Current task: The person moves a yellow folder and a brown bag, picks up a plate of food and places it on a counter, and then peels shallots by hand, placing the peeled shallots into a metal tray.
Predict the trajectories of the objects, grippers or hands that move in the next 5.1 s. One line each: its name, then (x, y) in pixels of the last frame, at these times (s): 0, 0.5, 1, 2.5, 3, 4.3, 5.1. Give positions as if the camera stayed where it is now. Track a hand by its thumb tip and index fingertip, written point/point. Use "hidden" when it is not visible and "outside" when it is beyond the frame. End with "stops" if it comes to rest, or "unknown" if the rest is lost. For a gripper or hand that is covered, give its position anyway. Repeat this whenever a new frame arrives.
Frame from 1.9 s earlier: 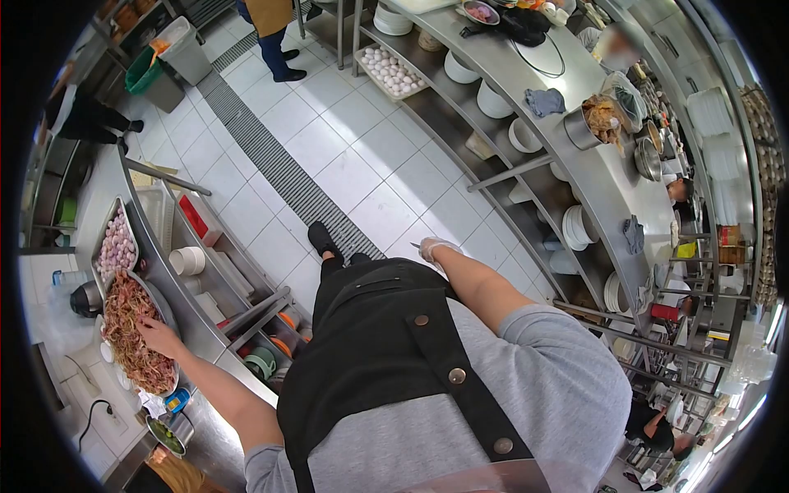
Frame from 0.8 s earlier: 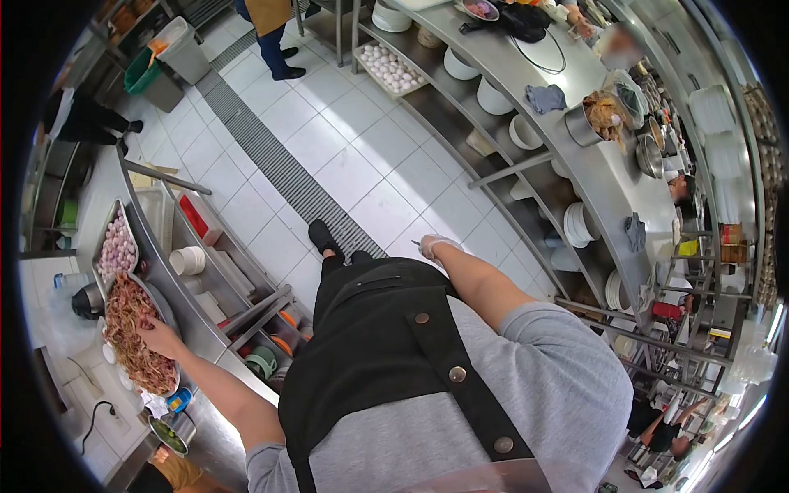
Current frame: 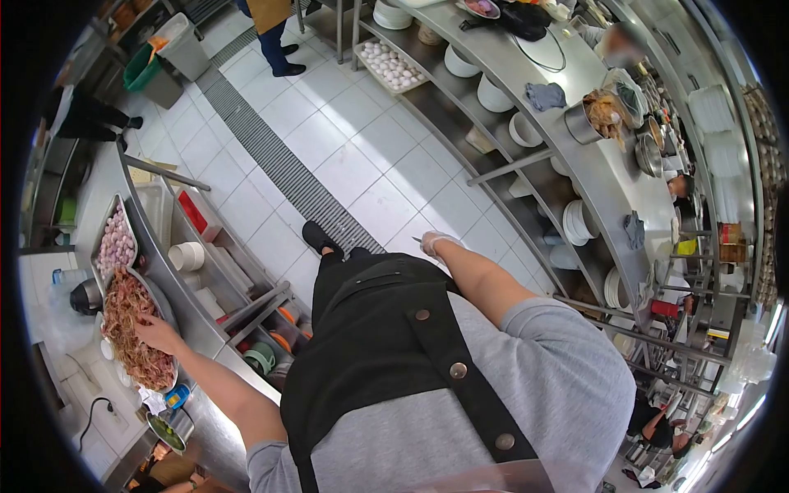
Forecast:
small paring knife: (418, 239) (401, 225) (162, 256) hidden hidden hidden hidden
left hand: (140, 307)/(138, 315) (146, 307)/(140, 315) (149, 313)/(141, 309) (136, 322)/(136, 314) (139, 325)/(138, 315) (129, 337)/(125, 330) (135, 330)/(130, 326)
right hand: (427, 245)/(426, 246) (407, 234)/(410, 237) (184, 262)/(182, 257) (140, 316)/(142, 317) (140, 317)/(133, 313) (152, 310)/(151, 313) (129, 325)/(125, 317)

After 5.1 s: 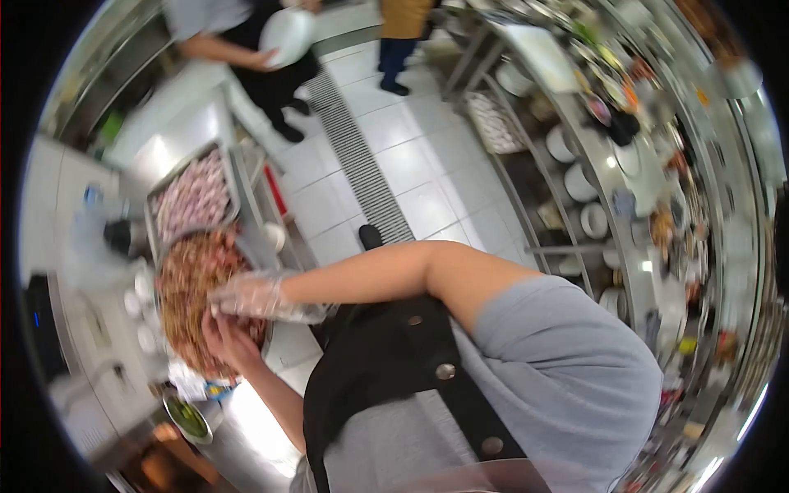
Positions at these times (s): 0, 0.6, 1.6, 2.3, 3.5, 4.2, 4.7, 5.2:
small purple shallot: (215, 309) (219, 303) (216, 293) (225, 298) stops
left hand: (218, 312)/(209, 304) (227, 303)/(214, 298) (223, 297)/(216, 287) (227, 302)/(220, 293) (225, 303)/(219, 297) (221, 309)/(217, 307) (222, 300)/(215, 302) (218, 301)/(216, 306)
right hand: (224, 309)/(212, 294) (230, 305)/(214, 294) (232, 295)/(215, 285) (238, 293)/(223, 292) (232, 290)/(220, 285) (220, 298)/(208, 299) (226, 292)/(220, 295) (220, 297)/(220, 301)

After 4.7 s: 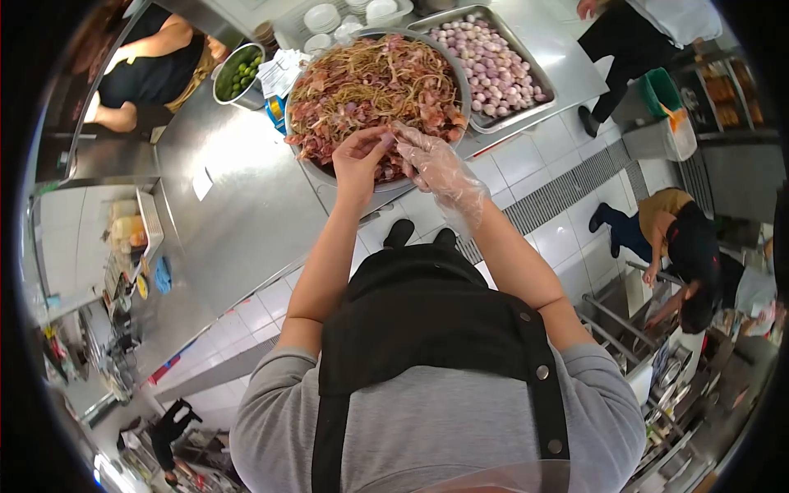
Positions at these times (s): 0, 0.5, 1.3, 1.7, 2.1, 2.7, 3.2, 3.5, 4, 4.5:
small paring knife: (401, 143) (393, 139) (388, 154) (376, 171) (395, 143) (356, 146) (356, 150) (358, 142) stops
small purple shallot: (387, 138) (386, 136) (373, 137) (364, 139) (346, 143) (346, 142) (346, 144) (344, 138) stops
left hand: (389, 136)/(385, 125) (387, 132)/(381, 126) (370, 136)/(371, 135) (364, 138)/(365, 135) (344, 146)/(345, 129) (345, 148)/(347, 133) (345, 147)/(347, 133) (340, 137)/(345, 123) (348, 142)/(345, 130) (346, 137)/(350, 124)
right hand: (401, 148)/(394, 132) (393, 136)/(386, 131) (379, 142)/(377, 127) (372, 140)/(367, 133) (382, 145)/(387, 127) (358, 153)/(354, 131) (359, 153)/(352, 130) (361, 148)/(353, 127) (355, 159)/(350, 127) (361, 149)/(355, 128)

